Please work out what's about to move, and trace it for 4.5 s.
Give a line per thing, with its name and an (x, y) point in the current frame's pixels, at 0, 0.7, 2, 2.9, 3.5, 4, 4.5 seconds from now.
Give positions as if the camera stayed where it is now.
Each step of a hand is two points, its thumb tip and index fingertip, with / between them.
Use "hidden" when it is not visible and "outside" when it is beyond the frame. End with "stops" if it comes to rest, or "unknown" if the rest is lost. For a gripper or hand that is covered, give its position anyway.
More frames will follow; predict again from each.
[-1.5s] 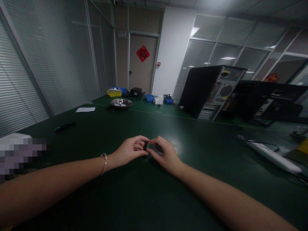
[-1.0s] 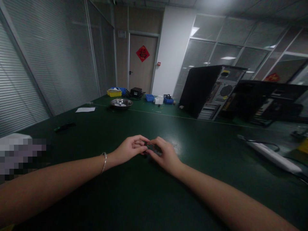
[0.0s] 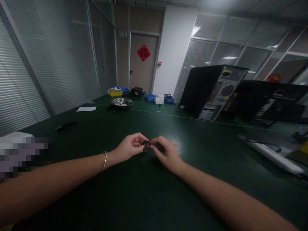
left hand: (147, 149)/(149, 142) (145, 142)/(151, 138) (146, 150)/(152, 144) (147, 148)/(152, 142) (146, 145)/(151, 140) (148, 149)/(149, 144) (146, 149)/(150, 144)
right hand: (152, 147)/(150, 145) (153, 145)/(152, 148) (152, 147)/(151, 153) (152, 146)/(151, 152) (153, 145)/(149, 148) (153, 145)/(152, 152) (152, 147)/(152, 153)

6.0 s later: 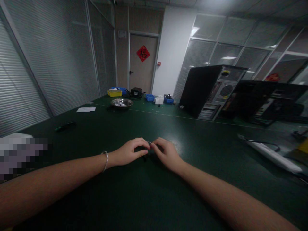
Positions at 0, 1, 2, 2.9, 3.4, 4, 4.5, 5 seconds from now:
left hand: (148, 152)/(152, 151) (145, 156)/(149, 148) (148, 155)/(150, 143) (146, 146)/(152, 140) (146, 146)/(150, 143) (146, 148)/(151, 144) (145, 141)/(150, 140) (147, 152)/(152, 141)
right hand: (153, 145)/(151, 149) (150, 157)/(149, 150) (150, 152)/(150, 146) (153, 147)/(149, 143) (152, 147)/(149, 146) (152, 147)/(149, 149) stops

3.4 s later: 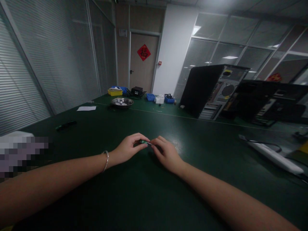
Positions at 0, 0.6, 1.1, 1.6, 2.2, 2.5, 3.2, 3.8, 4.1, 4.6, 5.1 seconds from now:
left hand: (146, 145)/(150, 142) (147, 148)/(152, 144) (146, 141)/(151, 139) (148, 151)/(153, 141) (145, 144)/(145, 137) (146, 146)/(150, 141) (146, 145)/(148, 141) (147, 145)/(149, 141) (147, 146)/(149, 142) (146, 146)/(148, 142) (144, 142)/(143, 136)

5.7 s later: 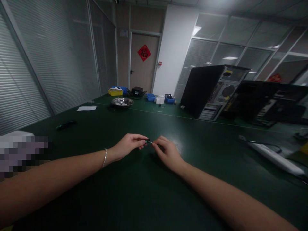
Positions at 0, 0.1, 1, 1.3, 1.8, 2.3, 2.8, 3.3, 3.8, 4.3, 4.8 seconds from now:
small green circuit board in black casing: (147, 141) (147, 143) (147, 144) (147, 146) (148, 142) (145, 146) (143, 142) (146, 145) (147, 149) stops
left hand: (146, 143)/(149, 140) (146, 144)/(149, 142) (145, 143)/(150, 141) (146, 143)/(151, 144) (147, 145)/(151, 139) (147, 154)/(147, 143) (146, 145)/(150, 140) (146, 148)/(151, 143) (148, 149)/(151, 149) (149, 150)/(152, 152) (151, 158)/(145, 149)

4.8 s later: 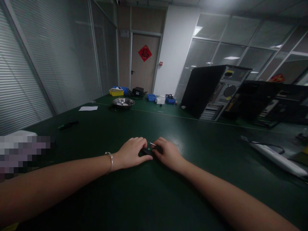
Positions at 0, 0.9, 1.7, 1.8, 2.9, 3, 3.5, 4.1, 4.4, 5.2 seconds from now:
small green circuit board in black casing: (146, 151) (143, 146) (144, 146) (144, 145) (149, 147) (149, 145) (147, 147) (147, 147) (146, 145) (145, 142)
left hand: (152, 159)/(146, 151) (144, 152)/(151, 144) (145, 151)/(151, 143) (146, 151)/(151, 141) (150, 153)/(154, 140) (149, 151)/(154, 140) (147, 151)/(152, 144) (148, 148)/(153, 144) stops

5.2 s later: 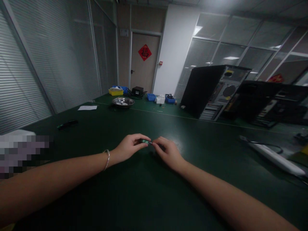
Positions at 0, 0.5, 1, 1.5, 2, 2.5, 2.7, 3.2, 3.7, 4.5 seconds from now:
small green circuit board in black casing: (145, 141) (146, 144) (146, 143) (149, 141) (148, 147) (146, 141) (146, 143) (147, 144) (146, 147) (145, 152)
left hand: (147, 145)/(151, 141) (147, 148)/(152, 143) (148, 148)/(152, 141) (148, 142)/(152, 138) (149, 154)/(154, 142) (147, 145)/(151, 140) (147, 146)/(151, 142) (148, 146)/(151, 141) (150, 153)/(152, 156) (150, 165)/(147, 151)
right hand: (154, 145)/(151, 146) (154, 146)/(150, 148) (153, 146)/(150, 148) (154, 145)/(151, 147) (154, 146)/(151, 149) (154, 145)/(152, 147) (154, 146)/(152, 148) (154, 145)/(151, 148) (155, 143)/(153, 146) (151, 159)/(150, 153)

